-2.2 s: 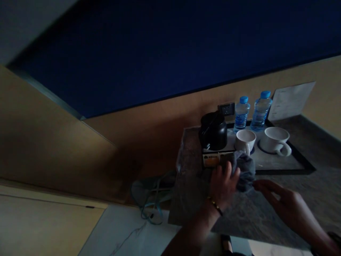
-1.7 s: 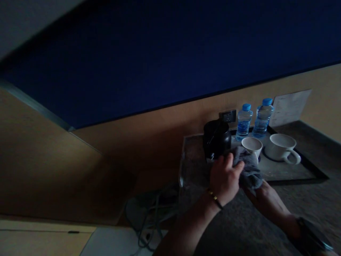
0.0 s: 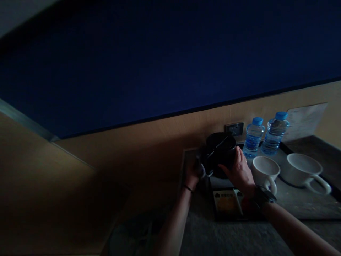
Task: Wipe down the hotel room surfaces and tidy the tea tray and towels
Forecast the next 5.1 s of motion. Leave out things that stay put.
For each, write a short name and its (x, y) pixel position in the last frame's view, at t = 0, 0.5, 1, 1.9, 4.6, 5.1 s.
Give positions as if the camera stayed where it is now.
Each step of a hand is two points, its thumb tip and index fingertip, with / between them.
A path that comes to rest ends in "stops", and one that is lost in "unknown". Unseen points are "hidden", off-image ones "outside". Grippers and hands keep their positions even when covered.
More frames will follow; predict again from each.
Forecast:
grey cleaning cloth: (198, 167) (193, 160) (225, 254) outside hidden outside
left hand: (202, 166)/(205, 166) (198, 175)/(202, 170) outside outside unknown
right hand: (221, 165)/(236, 148) (219, 161)/(237, 147) (249, 193)/(240, 178) outside unknown

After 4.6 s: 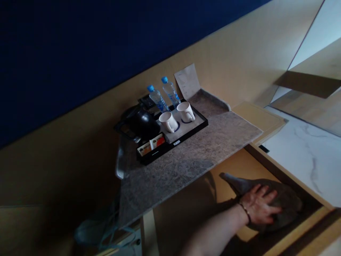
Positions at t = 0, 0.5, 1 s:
grey cleaning cloth: (272, 203) (180, 210) (180, 255)
wooden drawer: (229, 213) (231, 205) (195, 190)
left hand: (272, 219)/(276, 208) (181, 200)/(183, 194) outside/(180, 236)

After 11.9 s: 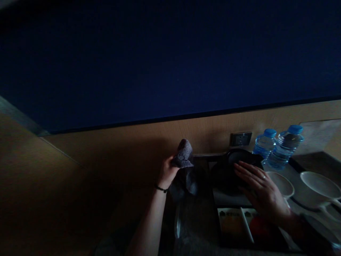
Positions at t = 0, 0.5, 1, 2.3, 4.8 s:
grey cleaning cloth: (184, 167) (230, 154) (205, 153) hidden hidden
black electric kettle: (237, 173) (243, 179) (242, 175) (231, 163) (231, 163)
left hand: (186, 163)/(188, 156) (230, 155)/(233, 156) (215, 154)/(217, 154) unknown
right hand: (242, 184)/(235, 171) (246, 196)/(239, 180) (243, 195)/(239, 178) (256, 196)/(251, 178) (278, 222)/(262, 210)

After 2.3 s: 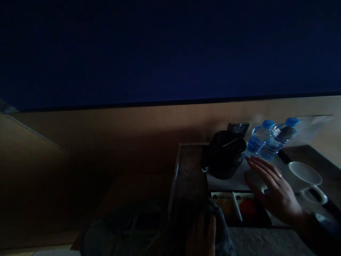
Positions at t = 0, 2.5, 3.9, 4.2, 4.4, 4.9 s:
grey cleaning cloth: hidden hidden outside outside outside (202, 252)
yellow tea packet: (223, 204) (223, 204) (225, 184) (227, 203) (227, 201) (229, 198)
red tea packet: (249, 206) (249, 206) (264, 188) (245, 205) (245, 200) (247, 197)
right hand: (249, 183)/(247, 166) (265, 205)/(252, 194) (272, 182)/(259, 182) (246, 197)/(244, 201) (243, 194)/(237, 193) (250, 185)/(246, 188)

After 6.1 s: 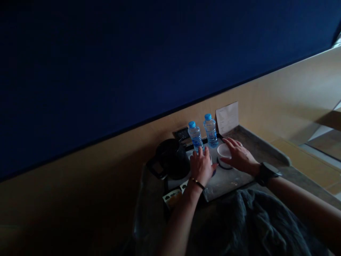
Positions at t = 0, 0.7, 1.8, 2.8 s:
grey cleaning cloth: (261, 224) (261, 224) (261, 224) (273, 214)
white mug: (205, 164) (193, 160) (204, 162) (204, 162)
white mug: (226, 155) (247, 140) (224, 155) (224, 155)
left hand: (216, 166)/(209, 150) (169, 152)/(192, 145) (199, 134)/(193, 119) (265, 252)/(273, 224)
right hand: (223, 158)/(223, 140) (253, 127)/(235, 128) (209, 133)/(213, 119) (272, 156)/(273, 150)

